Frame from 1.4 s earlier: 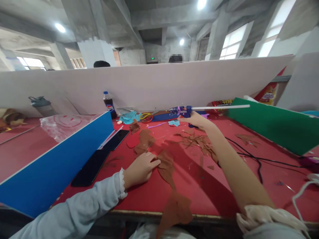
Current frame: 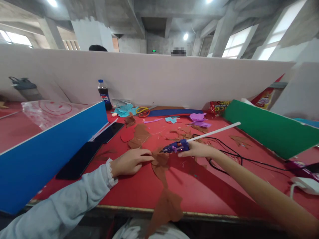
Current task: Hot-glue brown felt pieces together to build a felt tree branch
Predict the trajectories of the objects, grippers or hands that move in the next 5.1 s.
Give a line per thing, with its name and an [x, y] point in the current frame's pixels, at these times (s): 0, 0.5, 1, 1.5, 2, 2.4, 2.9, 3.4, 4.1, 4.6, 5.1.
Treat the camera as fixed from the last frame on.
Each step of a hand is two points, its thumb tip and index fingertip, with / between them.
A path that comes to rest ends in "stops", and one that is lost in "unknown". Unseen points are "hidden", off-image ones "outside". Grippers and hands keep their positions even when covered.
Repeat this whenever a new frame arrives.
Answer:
blue-purple hot glue gun: [178, 146] [176, 147] [176, 147] [177, 147] [178, 147] [179, 147] [182, 148] [183, 148] [186, 148] stops
right hand: [179, 156]/[174, 150] [175, 155]/[171, 149] [175, 155]/[171, 151] [176, 156]/[172, 151] [178, 156]/[175, 152] [179, 156]/[175, 151] [181, 157]/[176, 152] [183, 157]/[178, 154] [184, 157]/[182, 155] [186, 159]/[184, 157] [187, 159]/[184, 157]

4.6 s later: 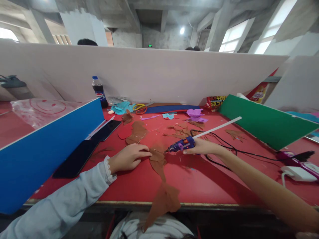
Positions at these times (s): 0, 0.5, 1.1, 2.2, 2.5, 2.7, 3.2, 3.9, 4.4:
blue-purple hot glue gun: [184, 144] [184, 145] [191, 135] [187, 133] stops
left hand: [140, 157]/[153, 156] [139, 157]/[152, 157] [140, 158]/[152, 156] [157, 168]/[163, 154] [157, 168]/[163, 153] [157, 166]/[163, 151] [159, 163]/[165, 152] [162, 162]/[167, 152] [159, 159]/[164, 148]
right hand: [183, 153]/[181, 151] [184, 154]/[181, 151] [188, 143]/[186, 139] [183, 136]/[183, 134] stops

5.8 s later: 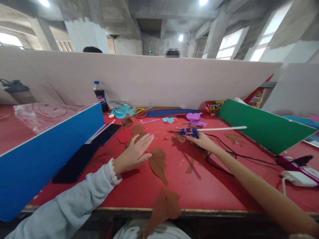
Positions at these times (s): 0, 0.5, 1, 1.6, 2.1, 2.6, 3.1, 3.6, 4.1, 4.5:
left hand: [151, 155]/[155, 138] [145, 146]/[148, 134] [138, 147]/[136, 148] [137, 143]/[136, 146] [145, 152]/[149, 155] [143, 159]/[155, 157] [142, 162]/[154, 157] [143, 161]/[152, 158] [141, 160]/[150, 157] [140, 159]/[152, 155]
right hand: [187, 137]/[186, 135] [183, 136]/[185, 136] [191, 144]/[193, 133] [175, 156]/[170, 152] [161, 163]/[160, 148] stops

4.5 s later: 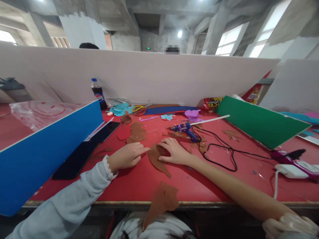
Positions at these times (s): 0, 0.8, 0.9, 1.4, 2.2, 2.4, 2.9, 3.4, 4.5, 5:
left hand: [139, 155]/[151, 151] [145, 160]/[158, 153] [146, 161]/[158, 154] [146, 160]/[158, 154] [144, 157]/[153, 153] [142, 156]/[150, 153] [136, 147]/[146, 141] [137, 146]/[145, 141] [137, 144]/[144, 139] [140, 146]/[145, 143]
right hand: [160, 160]/[157, 146] [159, 160]/[157, 147] [159, 160]/[157, 147] [159, 160]/[157, 147] [160, 160]/[157, 147] [160, 160]/[157, 147] [161, 151]/[160, 145] [159, 144]/[159, 143] [158, 144]/[158, 144] [159, 146]/[158, 149]

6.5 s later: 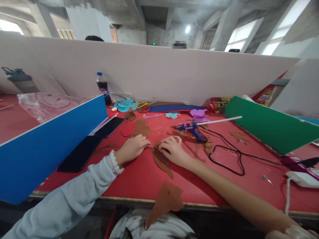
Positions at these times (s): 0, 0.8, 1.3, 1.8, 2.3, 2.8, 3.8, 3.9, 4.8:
left hand: [147, 145]/[150, 147] [149, 145]/[152, 147] [148, 146]/[153, 147] [144, 147]/[153, 147] [144, 148]/[153, 148] [146, 148]/[154, 148] [157, 148]/[156, 148] [157, 148]/[156, 148] [156, 150]/[155, 152]

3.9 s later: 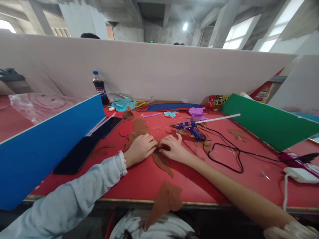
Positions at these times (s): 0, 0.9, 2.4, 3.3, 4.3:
blue-purple hot glue gun: [190, 127] [190, 127] [190, 127] [189, 126] [176, 132]
left hand: [156, 147]/[154, 147] [155, 150]/[153, 152] [154, 156]/[160, 153] [152, 159]/[159, 153] [152, 159]/[159, 154]
right hand: [161, 149]/[160, 149] [164, 148]/[160, 145] [163, 149]/[160, 141] [187, 131]/[188, 128] [174, 140]/[174, 139]

